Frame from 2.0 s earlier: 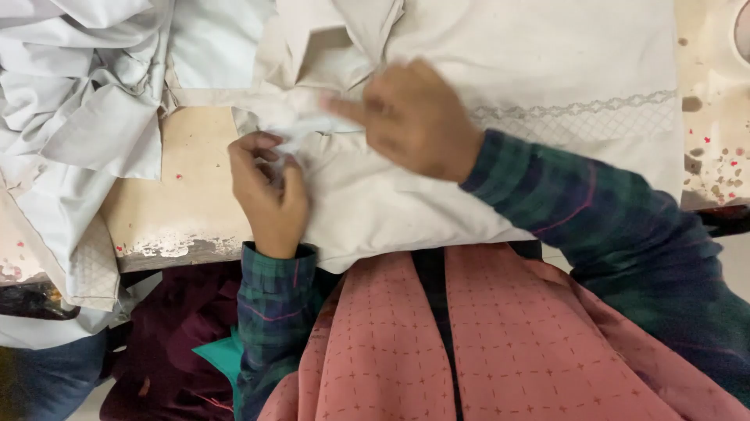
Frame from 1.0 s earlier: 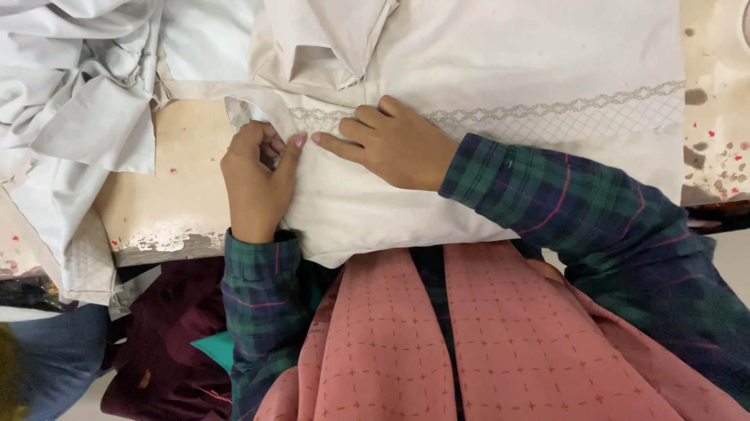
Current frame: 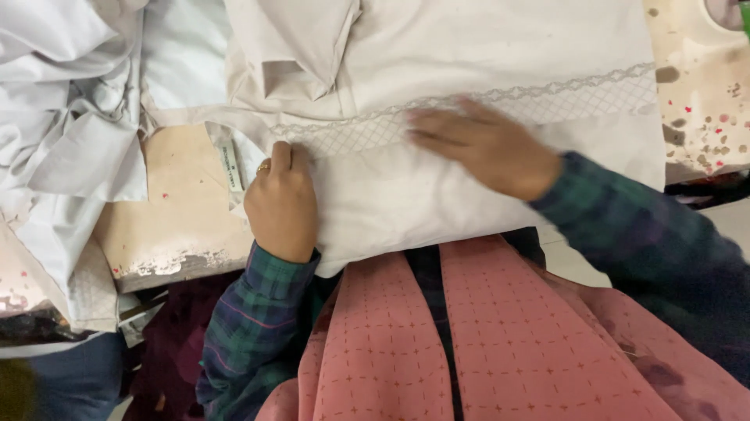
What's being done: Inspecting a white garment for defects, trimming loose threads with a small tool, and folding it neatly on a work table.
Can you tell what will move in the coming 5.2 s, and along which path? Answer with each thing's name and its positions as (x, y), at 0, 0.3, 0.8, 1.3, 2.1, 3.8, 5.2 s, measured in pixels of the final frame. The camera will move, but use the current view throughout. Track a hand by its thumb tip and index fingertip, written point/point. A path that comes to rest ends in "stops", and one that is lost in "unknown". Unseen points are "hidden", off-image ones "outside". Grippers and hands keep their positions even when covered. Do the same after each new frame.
white short-sleeved shirt with embroidered placket: (463, 115) (466, 114) (469, 116) (470, 113) (472, 110) (453, 99) (453, 99)
left hand: (293, 159)/(296, 164) (287, 166)/(300, 168) (287, 167)/(299, 168) (286, 169)/(302, 172) (292, 149)/(308, 166) (417, 187)/(394, 126) (420, 186)/(395, 123)
right hand: (444, 144)/(414, 135) (644, 85)/(660, 30) (645, 67)/(677, 58) (646, 50)/(661, 52) (645, 63)/(659, 65) (334, 6)/outside unknown

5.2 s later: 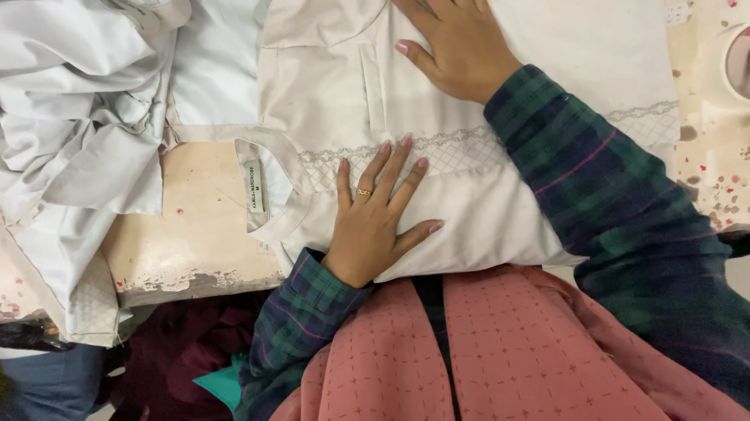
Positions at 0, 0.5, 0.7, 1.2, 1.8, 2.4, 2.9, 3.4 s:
white short-sleeved shirt with embroidered placket: (486, 140) (487, 140) (489, 142) (483, 150) (486, 153) (494, 176) (498, 146) (441, 182)
left hand: (444, 221)/(426, 159) (444, 222)/(425, 160) (443, 224)/(424, 162) (443, 222)/(425, 160) (346, 308)/(322, 292) (301, 237)/(294, 249) (469, 249)/(433, 179) (371, 236)/(356, 186)

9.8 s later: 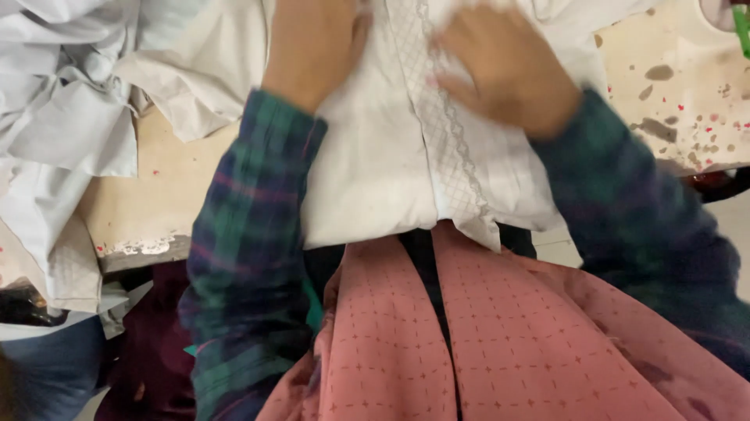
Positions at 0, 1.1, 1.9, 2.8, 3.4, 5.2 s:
white short-sleeved shirt with embroidered placket: (428, 99) (431, 124) (424, 106) (420, 101) (421, 103) (428, 112)
left hand: (339, 250)/(368, 250) (415, 109)/(408, 53) (403, 56)/outside (400, 55)/outside (395, 51)/outside (438, 62)/(378, 42)
right hand: (442, 109)/(455, 102) (428, 268)/(408, 250) unknown

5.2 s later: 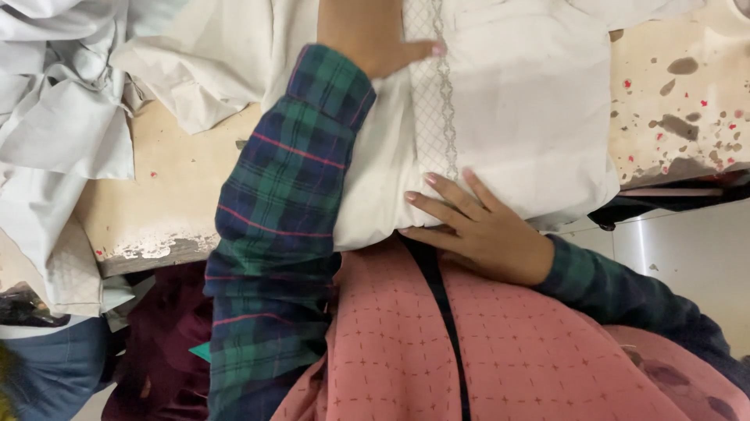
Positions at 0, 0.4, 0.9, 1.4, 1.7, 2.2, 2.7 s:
left hand: (447, 52)/(384, 31) (444, 67)/outside (478, 43)/outside (495, 77)/outside (499, 82)/outside stops
right hand: (446, 232)/(403, 228) (447, 239)/(405, 233) (549, 102)/(528, 56) (603, 13)/outside (513, 86)/(518, 18) (589, 15)/outside (575, 60)/(543, 53)

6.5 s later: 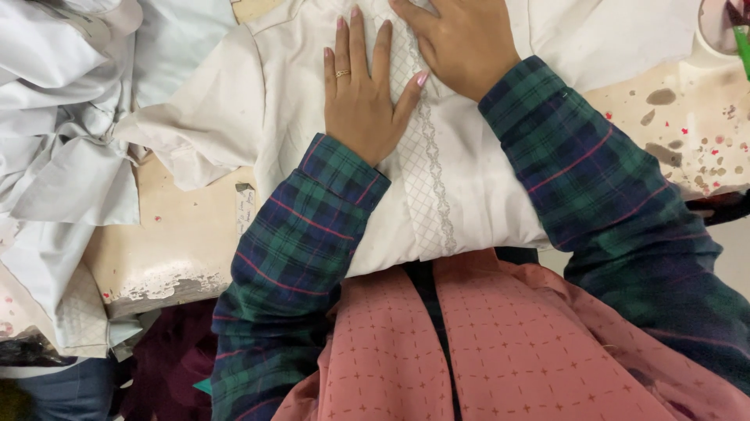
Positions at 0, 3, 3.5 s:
left hand: (423, 74)/(385, 22) (465, 97)/(414, 20) (466, 100)/(416, 21)
right hand: (419, 17)/outside (561, 185)/(548, 153) (724, 4)/(726, 24)

